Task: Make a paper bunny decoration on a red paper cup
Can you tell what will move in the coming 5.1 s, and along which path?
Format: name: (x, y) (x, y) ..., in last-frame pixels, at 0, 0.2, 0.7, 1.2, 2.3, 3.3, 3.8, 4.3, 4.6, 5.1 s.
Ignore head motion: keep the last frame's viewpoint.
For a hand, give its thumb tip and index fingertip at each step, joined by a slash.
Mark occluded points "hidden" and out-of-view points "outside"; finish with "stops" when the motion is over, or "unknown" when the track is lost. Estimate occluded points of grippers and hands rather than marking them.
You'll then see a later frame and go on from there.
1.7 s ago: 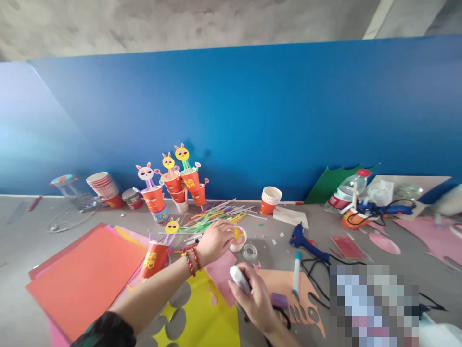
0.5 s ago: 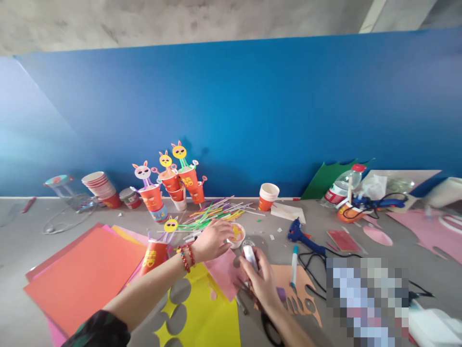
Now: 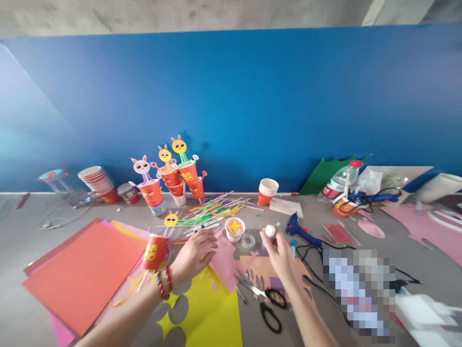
short white cup of paper scraps: (235, 229) (235, 229) (235, 229) (235, 229) (235, 229) (235, 229) (234, 225) (253, 206) (253, 211) (254, 215)
small pink paper sheet with cut edge: (224, 261) (224, 261) (224, 261) (224, 261) (224, 261) (224, 261) (223, 259) (226, 243) (231, 235) (230, 231)
left hand: (215, 250)/(220, 250) (211, 269)/(215, 272) (215, 283)/(217, 286) (214, 278)/(211, 280) (199, 258)/(203, 248) (219, 293)/(217, 272) (212, 271)/(215, 260) (218, 243)/(221, 235) (224, 226)/(227, 222) (225, 243)/(228, 239)
right hand: (263, 234)/(264, 234) (260, 234)/(262, 233) (255, 239)/(259, 236) (256, 239)/(259, 235) (257, 239)/(259, 236) (232, 298)/(223, 277) (235, 233)/(233, 210) (254, 210)/(256, 188) (256, 215)/(257, 193) (258, 218)/(250, 196)

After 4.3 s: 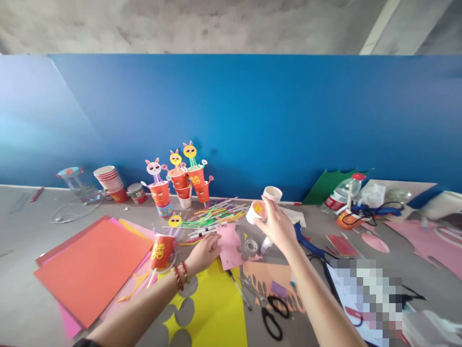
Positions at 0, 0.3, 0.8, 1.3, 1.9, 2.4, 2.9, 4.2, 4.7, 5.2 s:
white glue stick: (266, 245) (266, 245) (266, 245) (266, 245) (268, 246) (278, 246) (258, 258) (270, 244) stops
purple glue stick cap: (279, 289) (279, 289) (279, 289) (279, 289) (279, 289) (278, 289) (240, 249) (277, 241) (276, 235) (274, 235)
small pink paper sheet with cut edge: (230, 246) (235, 238) (234, 234) (235, 228) (231, 231) stops
left hand: (221, 246)/(224, 239) (227, 231)/(230, 226) (228, 247)/(231, 243) (239, 248)/(242, 240) (254, 252)/(256, 240) (282, 292)/(277, 284) (242, 254)/(243, 247) (233, 250)/(236, 236) (207, 279)/(214, 278) (204, 297)/(210, 296)
right hand: (257, 216)/(260, 195) (259, 221)/(260, 199) (260, 224)/(253, 203) (275, 231)/(275, 217) (265, 252)/(264, 246) (273, 249)/(270, 247) (262, 266)/(254, 259) (264, 246)/(264, 247) (265, 245)/(272, 251) (242, 277)/(237, 275)

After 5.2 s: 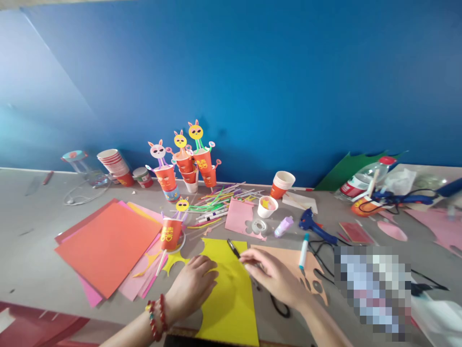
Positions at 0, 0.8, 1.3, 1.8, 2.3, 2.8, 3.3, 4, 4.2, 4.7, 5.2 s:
black pen: (239, 255) (239, 255) (239, 255) (242, 256) (257, 256) (272, 256) (272, 252) stops
left hand: (215, 278)/(220, 277) (212, 286)/(220, 281) (213, 286)/(220, 281) (216, 286)/(223, 280) (217, 285)/(224, 279) (217, 286)/(224, 279) (219, 289)/(226, 279) (241, 276)/(248, 263) (242, 266)/(245, 267) (249, 295)/(260, 282) (229, 264)/(238, 260)
right hand: (254, 262)/(247, 260) (234, 244)/(221, 228) (239, 251)/(233, 236) (253, 267)/(250, 262) (268, 267)/(269, 276) (283, 269)/(286, 279) (276, 267)/(276, 267) (233, 283)/(227, 277) (237, 283)/(230, 255) (251, 260)/(244, 238) (238, 283)/(228, 254)

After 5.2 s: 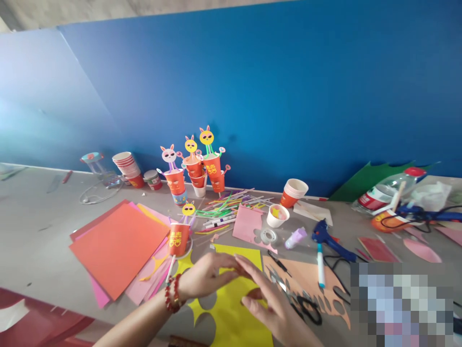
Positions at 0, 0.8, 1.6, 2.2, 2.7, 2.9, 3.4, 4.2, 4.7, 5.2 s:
small pink paper sheet with cut edge: (248, 225) (248, 225) (248, 225) (248, 225) (248, 225) (248, 225) (249, 223) (247, 218) (248, 226) (241, 273)
red paper cup with earless yellow face: (179, 239) (179, 239) (178, 238) (203, 251) (205, 250) (204, 249) (191, 242) (200, 244) stops
left hand: (237, 276)/(247, 272) (239, 282)/(257, 267) (183, 238)/(168, 219) (207, 254)/(193, 228) (207, 257)/(194, 230) (205, 259)/(193, 233) (194, 249)/(179, 231) (194, 250)/(189, 234) (195, 253)/(196, 240) (229, 268)/(228, 275)
right hand: (247, 298)/(236, 265) (285, 266)/(242, 257) (284, 282)/(279, 281) (323, 298)/(320, 295) (283, 281)/(279, 276) (269, 274)/(264, 263) (235, 257)/(233, 241) (246, 241)/(251, 216) (267, 273)/(260, 244) (274, 330)/(261, 313)

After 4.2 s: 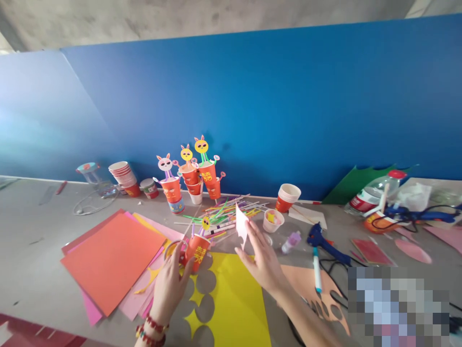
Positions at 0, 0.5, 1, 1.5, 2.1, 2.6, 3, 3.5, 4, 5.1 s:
small pink paper sheet with cut edge: (242, 224) (242, 232) (237, 279) (239, 294) (238, 303) (238, 303) (238, 298) (238, 297) (238, 293) (238, 293)
small clear tape roll: (266, 240) (266, 240) (266, 240) (266, 240) (264, 241) (251, 267) (240, 307) (245, 332) (249, 333) (250, 335)
left hand: (190, 258)/(185, 242) (190, 261)/(192, 247) (224, 275)/(225, 283) (221, 287)/(220, 271) (218, 293)/(217, 265) (218, 296)/(219, 266) (231, 325)/(232, 287) (242, 346)/(250, 311) outside/(251, 310) outside/(255, 311)
right hand: (241, 246)/(246, 221) (261, 278)/(254, 249) (271, 337)/(258, 320) (274, 301)/(265, 299) (270, 249)/(262, 246) (261, 279)/(247, 270) (251, 326)/(240, 320) (265, 340)/(256, 322) (266, 344)/(255, 320) outside/(255, 320)

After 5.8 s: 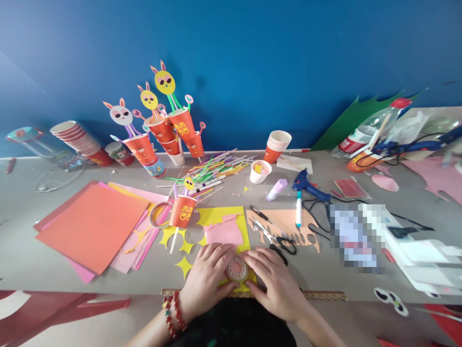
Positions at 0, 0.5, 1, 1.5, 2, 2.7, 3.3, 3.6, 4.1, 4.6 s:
small pink paper sheet with cut edge: (224, 239) (224, 239) (224, 239) (224, 239) (224, 239) (224, 239) (224, 239) (224, 239) (224, 239) (225, 248)
black pen: (261, 215) (261, 215) (260, 212) (257, 211) (256, 208) (254, 213) (254, 229) (250, 265) (249, 263) (252, 252)
left hand: (240, 283)/(240, 251) (239, 282)/(240, 252) (235, 281)/(238, 252) (232, 282)/(237, 253) (234, 282)/(238, 253) (238, 284)/(238, 253) (234, 279)/(239, 253) (235, 281)/(239, 253) (233, 275)/(239, 251) (234, 269)/(233, 239)
right hand: (250, 276)/(240, 257) (253, 277)/(241, 256) (264, 214)/(261, 215) (260, 210)/(256, 212) (256, 207)/(249, 204) (251, 207)/(253, 217) (246, 231)/(249, 238) (249, 270)/(245, 271) (249, 267)/(244, 271) (248, 255)/(244, 256)

